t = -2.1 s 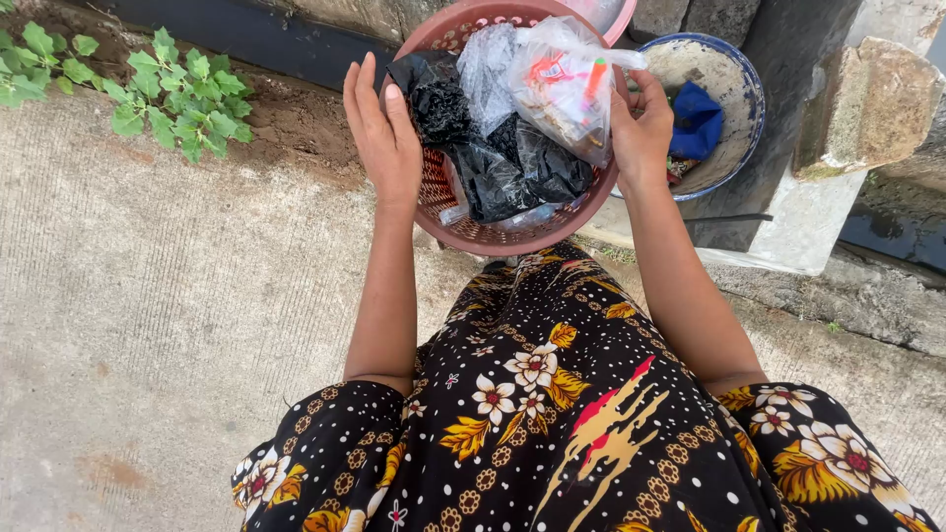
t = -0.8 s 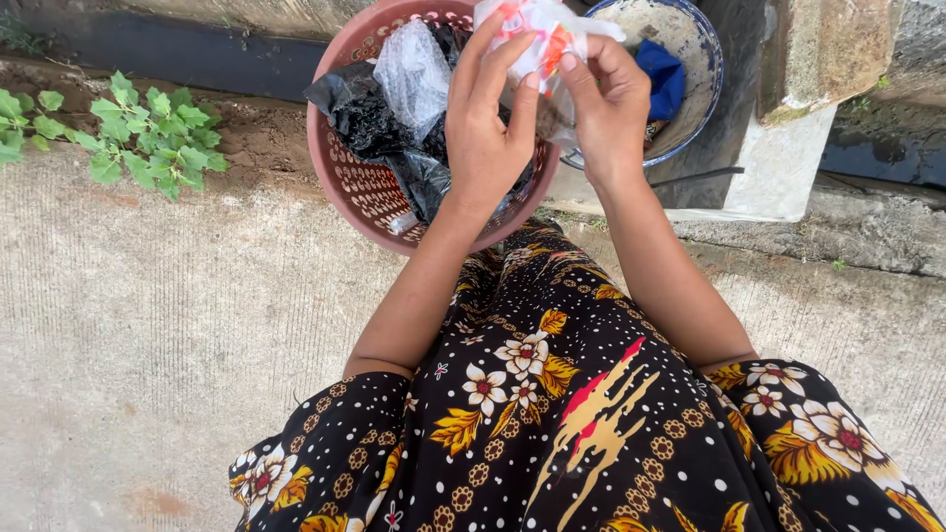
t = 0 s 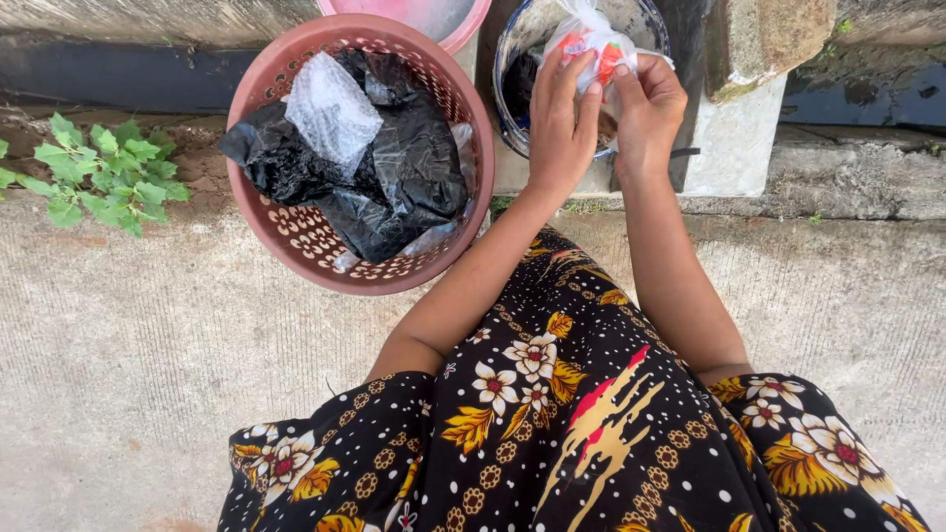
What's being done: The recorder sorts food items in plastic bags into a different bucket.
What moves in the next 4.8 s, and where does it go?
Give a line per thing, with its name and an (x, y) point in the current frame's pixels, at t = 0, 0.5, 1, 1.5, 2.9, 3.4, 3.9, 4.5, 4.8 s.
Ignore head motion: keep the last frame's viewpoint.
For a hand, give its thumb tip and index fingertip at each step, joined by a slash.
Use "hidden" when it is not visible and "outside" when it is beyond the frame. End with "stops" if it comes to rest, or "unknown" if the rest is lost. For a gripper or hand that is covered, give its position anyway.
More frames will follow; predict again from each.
white plastic bag with red print: (597, 56) (579, 64) (534, 76) (534, 76) (534, 76) (534, 76) (534, 76) hidden hidden
black plastic bag bundle with bubble wrap: (362, 160) (362, 160) (362, 160) (362, 160) (312, 169) (310, 161) (335, 151) (552, 109) (613, 103)
left hand: (597, 87)/(587, 52) (589, 77)/(574, 59) (568, 70)/(560, 53) (507, 69)/(500, 28) (328, 211)/(273, 179) (324, 211)/(283, 172) (340, 198)/(302, 157) (533, 121)/(524, 68) (594, 104)/(596, 49)
right hand: (621, 66)/(619, 66) (598, 83)/(602, 72) (573, 71)/(575, 61) (499, 49)/(494, 36) (372, 155)/(370, 116) (373, 157)/(354, 118) (400, 148)/(377, 99) (590, 95)/(610, 39) (642, 94)/(668, 42)

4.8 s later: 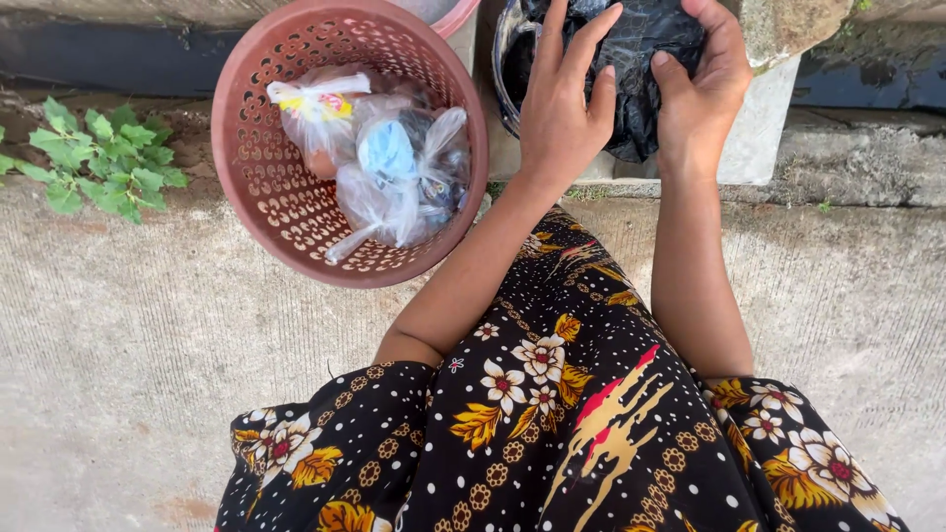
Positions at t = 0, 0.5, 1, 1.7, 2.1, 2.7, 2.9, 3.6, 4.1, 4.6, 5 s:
black plastic bag bundle with bubble wrap: (628, 66) (630, 52) (625, 48) (537, 67) stops
clear bag with blue mask and wrappers: (411, 160) (411, 160) (411, 160) (411, 160) (411, 160) (411, 160) (411, 160) (388, 155) (379, 157) (363, 122) (424, 81)
left hand: (608, 69)/(613, 8) (617, 75)/(614, 40) (615, 76)/(607, 36) (608, 75)/(595, 39) (573, 56)/(557, 5) (371, 150)/(341, 105) (372, 159)/(338, 115) (378, 159)/(338, 120) (360, 156)/(337, 128) (317, 104)/(296, 76) (368, 28)/(355, 21)
right hand: (658, 61)/(688, 3) (652, 83)/(671, 44) (642, 84)/(657, 47) (612, 75)/(628, 40) (544, 37)/(554, 4) (396, 150)/(375, 92) (385, 158)/(364, 102) (417, 149)/(374, 96) (405, 143)/(366, 105) (384, 105)/(365, 46) (449, 52)/(461, 13)

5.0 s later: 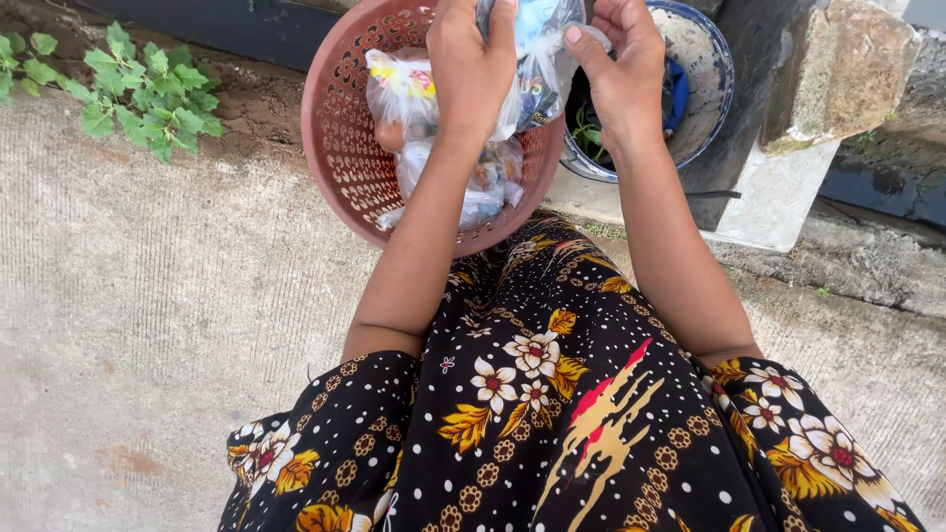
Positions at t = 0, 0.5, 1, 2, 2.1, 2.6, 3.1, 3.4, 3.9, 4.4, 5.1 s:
clear bag with blue mask and wrappers: (535, 59) (651, 51) (723, 59) (717, 58) (719, 49) (690, 72) stops
small clear bag of beige food: hidden (470, 114) (470, 114) (470, 114) (470, 114) (470, 114) (470, 114) (470, 114) (460, 89) (460, 91) (446, 73)
right hand: (566, 36)/(585, 3) (704, 13)/(696, 6) (756, 36)/(759, 29) (726, 67)/(750, 58) (719, 60)/(739, 50) outside (490, 11)/(487, 1) (453, 74)/(458, 34) (467, 117)/(472, 56) (465, 119)/(478, 76) (448, 90)/(471, 50)

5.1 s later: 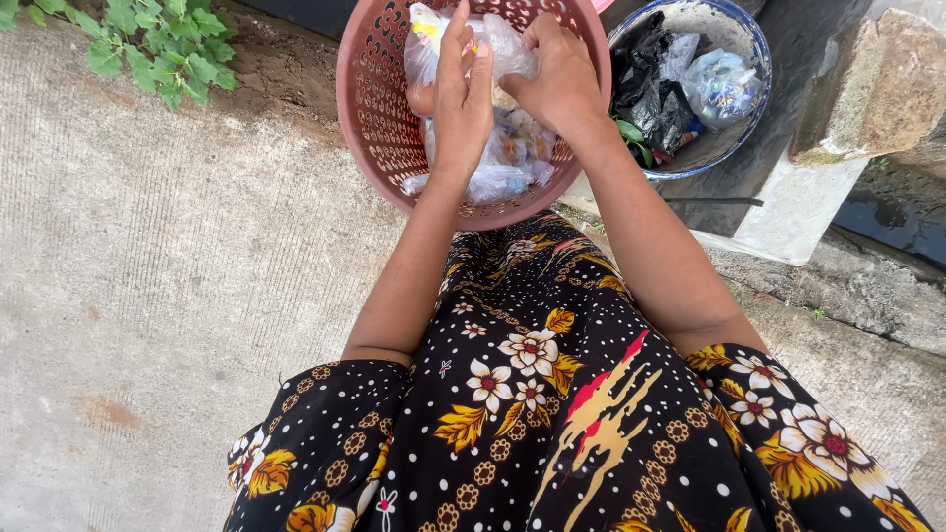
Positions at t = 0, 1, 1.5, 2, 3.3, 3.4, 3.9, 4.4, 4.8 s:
small clear bag of beige food: (506, 66) (574, 4) (684, 20) (758, 31) (678, 20) (664, 63) stops
clear bag with yellow and red print: (432, 56) (432, 56) (432, 56) (432, 56) (432, 56) (432, 56) (432, 56) (432, 56) (458, 62)
left hand: (484, 52)/(461, 5) outside unknown
right hand: (503, 83)/(533, 46) outside unknown

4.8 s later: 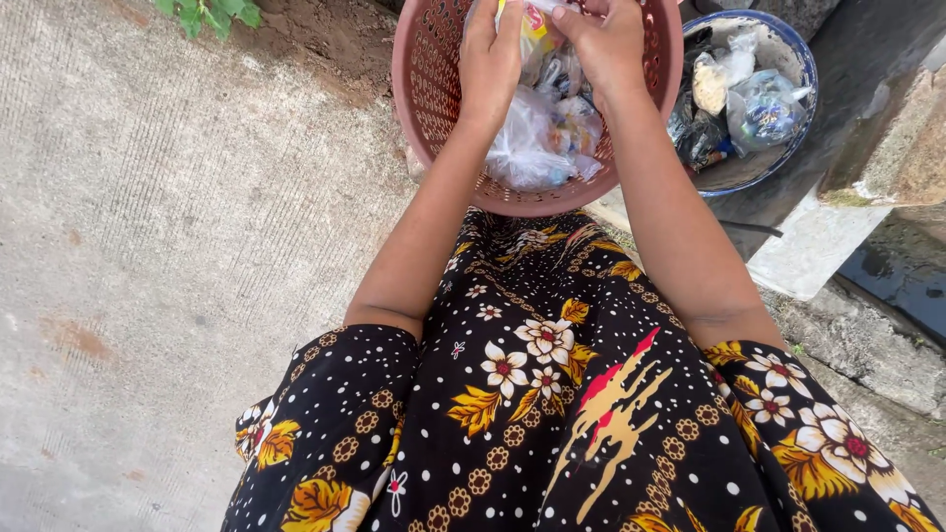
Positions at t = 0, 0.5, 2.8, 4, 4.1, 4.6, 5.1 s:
clear bag with yellow and red print: (529, 30) (518, 19) hidden (832, 141) (815, 149) (746, 155) (723, 146)
left hand: outside (502, 19)/outside unknown
right hand: (557, 10)/outside (516, 37)/outside unknown

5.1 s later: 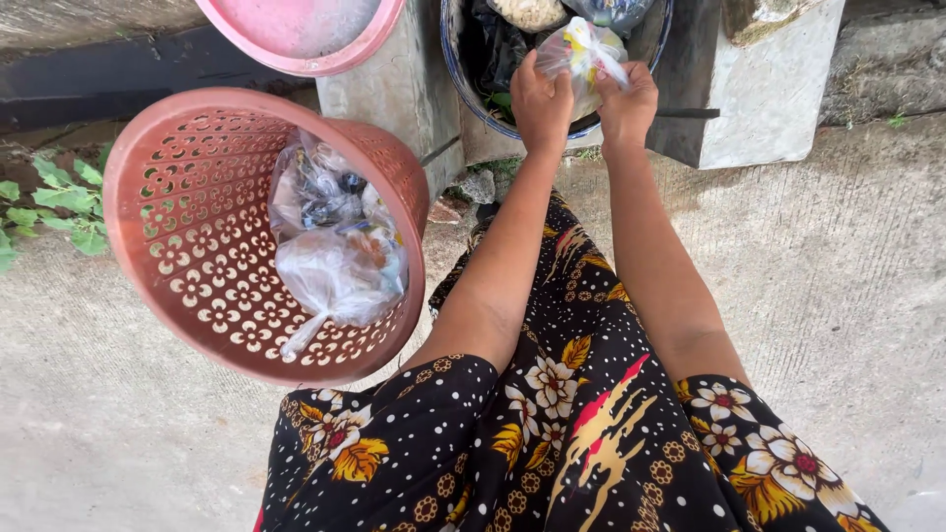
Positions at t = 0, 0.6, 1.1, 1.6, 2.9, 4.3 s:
left hand: (564, 69)/(533, 47) (554, 67)/(553, 61) (541, 64)/(542, 68) (533, 66)/(539, 64) (285, 136)/(319, 126) (315, 214)/(296, 188)
right hand: (598, 70)/(610, 74) (567, 96)/(573, 53) (562, 107)/(566, 63) (552, 100)/(557, 62) unknown

